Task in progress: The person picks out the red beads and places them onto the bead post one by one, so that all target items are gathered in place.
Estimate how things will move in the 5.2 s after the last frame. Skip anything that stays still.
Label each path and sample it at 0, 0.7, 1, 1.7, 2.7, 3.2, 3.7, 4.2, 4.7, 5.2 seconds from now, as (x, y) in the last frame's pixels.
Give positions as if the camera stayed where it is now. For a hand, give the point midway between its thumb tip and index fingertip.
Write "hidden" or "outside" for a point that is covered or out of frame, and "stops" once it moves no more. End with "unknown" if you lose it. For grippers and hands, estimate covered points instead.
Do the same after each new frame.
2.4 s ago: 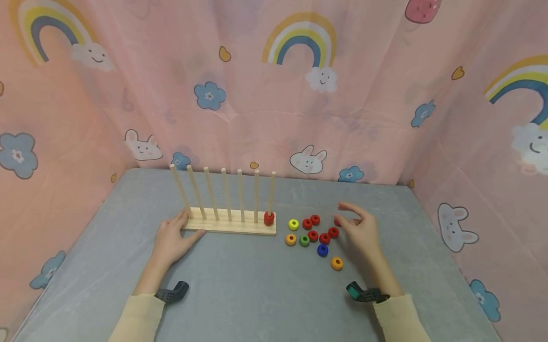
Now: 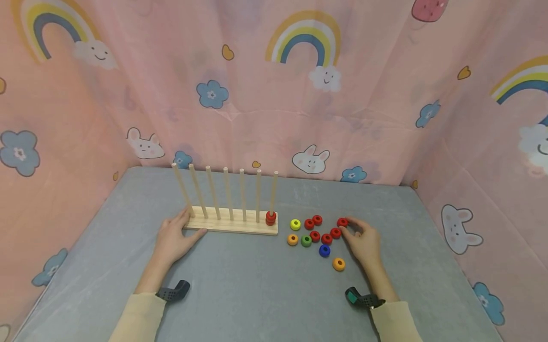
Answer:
red wooden bead: (342, 222) (347, 218) (351, 211) (355, 204) (310, 195) (293, 184) (287, 170) (278, 169) (276, 173) (275, 175)
right hand: (350, 222) (353, 218) (356, 211) (361, 204) (317, 195) (299, 184) (294, 171) (284, 170) (282, 174) (282, 175)

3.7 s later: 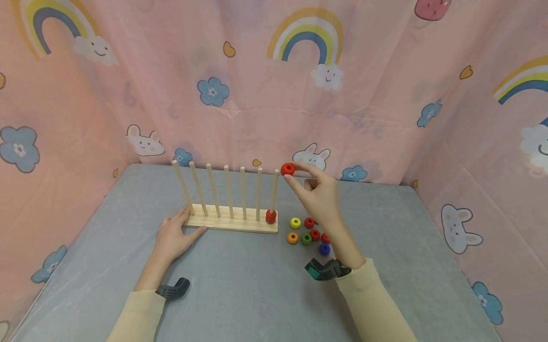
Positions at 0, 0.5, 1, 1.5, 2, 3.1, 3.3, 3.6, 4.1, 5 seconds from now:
red wooden bead: (288, 169) (279, 168) (277, 172) (276, 173) (277, 173) (278, 174) (273, 209) stops
right hand: (295, 170) (285, 169) (283, 172) (283, 173) (283, 174) (284, 174) (284, 175) (285, 175) (297, 185) (342, 212)

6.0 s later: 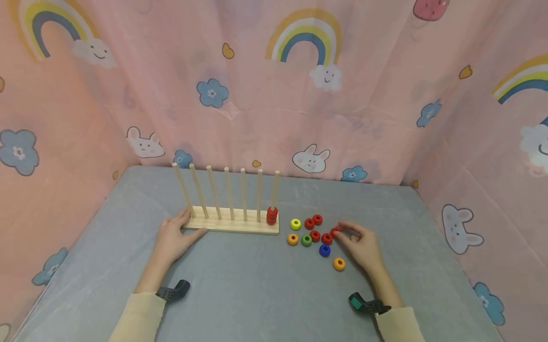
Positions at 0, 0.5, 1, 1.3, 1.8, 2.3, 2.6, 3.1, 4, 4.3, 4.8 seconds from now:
red wooden bead: (336, 233) (336, 232) (336, 232) (337, 231) (336, 232) (341, 227) (341, 227) (338, 225) (328, 212) (323, 206) (313, 202)
right hand: (343, 227) (341, 232) (342, 232) (343, 232) (343, 232) (347, 227) (346, 226) (344, 225) (334, 212) (328, 206) (319, 203)

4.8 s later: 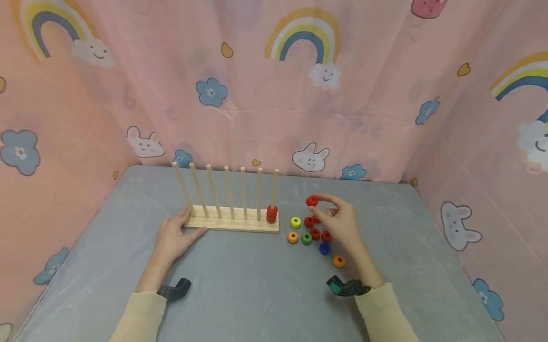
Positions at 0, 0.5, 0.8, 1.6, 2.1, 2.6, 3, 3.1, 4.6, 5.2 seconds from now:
red wooden bead: (313, 200) (300, 199) (292, 198) (286, 182) (285, 175) (280, 169) (278, 171) stops
right hand: (319, 201) (307, 200) (298, 199) (293, 183) (291, 175) (286, 170) (283, 171) stops

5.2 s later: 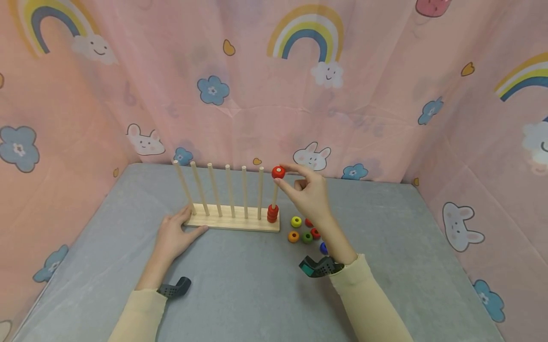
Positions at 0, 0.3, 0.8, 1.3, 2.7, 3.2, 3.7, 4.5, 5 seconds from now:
red wooden bead: (278, 172) (278, 172) (274, 204) stops
right hand: (285, 173) (285, 173) (285, 174) (302, 184) (347, 219) (344, 224) (339, 228) (335, 236) (335, 236)

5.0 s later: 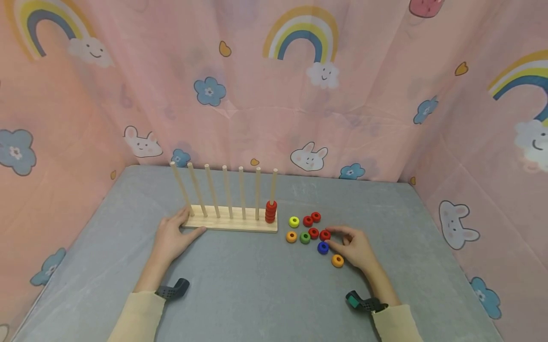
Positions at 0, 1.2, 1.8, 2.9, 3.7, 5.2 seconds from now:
red wooden bead: (325, 235) (330, 224) (323, 215) (303, 194) (293, 181) (276, 167)
right hand: (333, 236) (338, 223) (329, 215) (310, 194) (299, 182) (284, 168)

